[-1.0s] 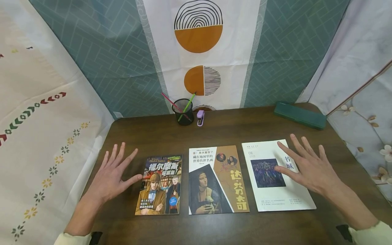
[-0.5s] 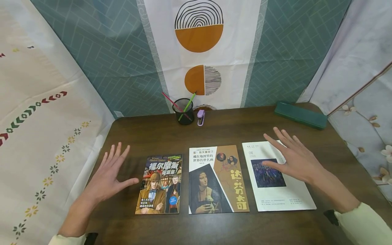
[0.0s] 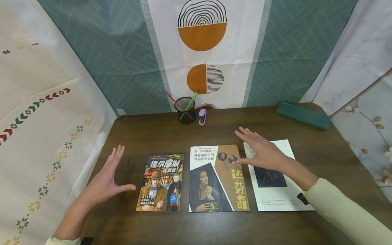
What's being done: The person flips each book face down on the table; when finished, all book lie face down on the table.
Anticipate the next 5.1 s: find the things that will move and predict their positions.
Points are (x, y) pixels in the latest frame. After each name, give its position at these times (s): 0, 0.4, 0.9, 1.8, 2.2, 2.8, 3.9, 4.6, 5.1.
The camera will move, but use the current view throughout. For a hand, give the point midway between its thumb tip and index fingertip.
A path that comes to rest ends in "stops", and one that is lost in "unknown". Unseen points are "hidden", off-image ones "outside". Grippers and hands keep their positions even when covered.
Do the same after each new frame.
small dark Sherlock Holmes book: (162, 181) (162, 181) (162, 181) (162, 181) (162, 181) (161, 181) (159, 178) (154, 172) (151, 168)
left hand: (128, 167) (132, 178) (140, 189) (145, 193) (147, 192) (147, 197) (142, 190) (139, 189) (136, 181)
right hand: (235, 148) (214, 150) (193, 156) (176, 161) (175, 162) (175, 162) (175, 162) (173, 158) (172, 156)

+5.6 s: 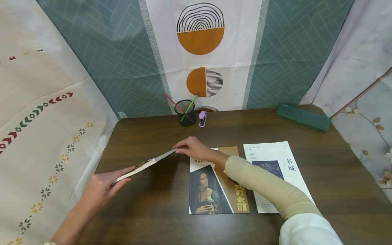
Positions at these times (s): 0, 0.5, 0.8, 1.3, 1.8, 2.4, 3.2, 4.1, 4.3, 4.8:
small dark Sherlock Holmes book: (147, 163) (145, 157) (144, 154) (146, 152) (151, 156) (154, 160) (156, 163) (156, 165) (157, 165) (159, 167)
left hand: (129, 176) (118, 169) (115, 165) (114, 162) (121, 168) (128, 179) (136, 184) (137, 188) (139, 190) (140, 192)
right hand: (172, 151) (171, 147) (171, 145) (174, 138) (175, 136) (172, 134) (168, 134) (165, 134) (165, 135) (168, 138)

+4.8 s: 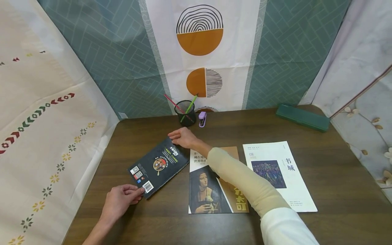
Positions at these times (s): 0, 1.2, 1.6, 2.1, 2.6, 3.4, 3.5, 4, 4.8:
left hand: (140, 192) (134, 182) (135, 169) (141, 167) (143, 171) (142, 175) (142, 176) (142, 181) (143, 183)
right hand: (168, 139) (171, 141) (173, 146) (175, 156) (175, 158) (175, 157) stops

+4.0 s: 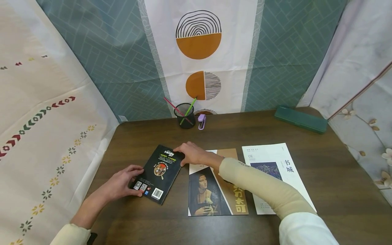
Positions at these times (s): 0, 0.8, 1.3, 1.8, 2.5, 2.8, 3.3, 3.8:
small dark Sherlock Holmes book: (159, 173) (161, 174) (161, 178) (162, 181) stops
left hand: (142, 183) (143, 185) (144, 192) (144, 196) (145, 197) (145, 197) (144, 191) (150, 167)
right hand: (174, 158) (176, 157) (175, 158) (175, 159) (175, 159) (175, 158) (175, 155) (190, 146)

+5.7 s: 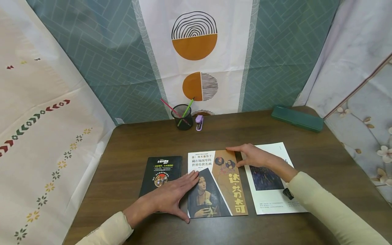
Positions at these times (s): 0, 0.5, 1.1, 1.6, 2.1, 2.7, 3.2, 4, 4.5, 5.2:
tan and white Da Vinci art book: (215, 182) (215, 182) (215, 181) (214, 173) (212, 165) (208, 150) (206, 144) (204, 144) (205, 143) (207, 147)
left hand: (194, 200) (195, 203) (192, 202) (185, 185) (177, 174) (166, 158) (165, 154) (164, 150) (163, 150) (172, 167)
right hand: (229, 158) (229, 160) (230, 160) (229, 158) (232, 153) (238, 151) (240, 148) (242, 147) (244, 139) (239, 125)

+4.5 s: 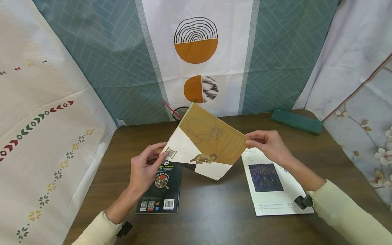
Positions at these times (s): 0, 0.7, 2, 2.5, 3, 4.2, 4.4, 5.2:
tan and white Da Vinci art book: (205, 144) (208, 148) (212, 162) (212, 166) (211, 169) (211, 172) stops
left hand: (165, 150) (173, 168) (190, 192) (195, 199) (196, 202) (198, 207) (197, 202) (185, 176)
right hand: (244, 141) (239, 127) (220, 124) (215, 129) (211, 133) (209, 140) (209, 142) (223, 157)

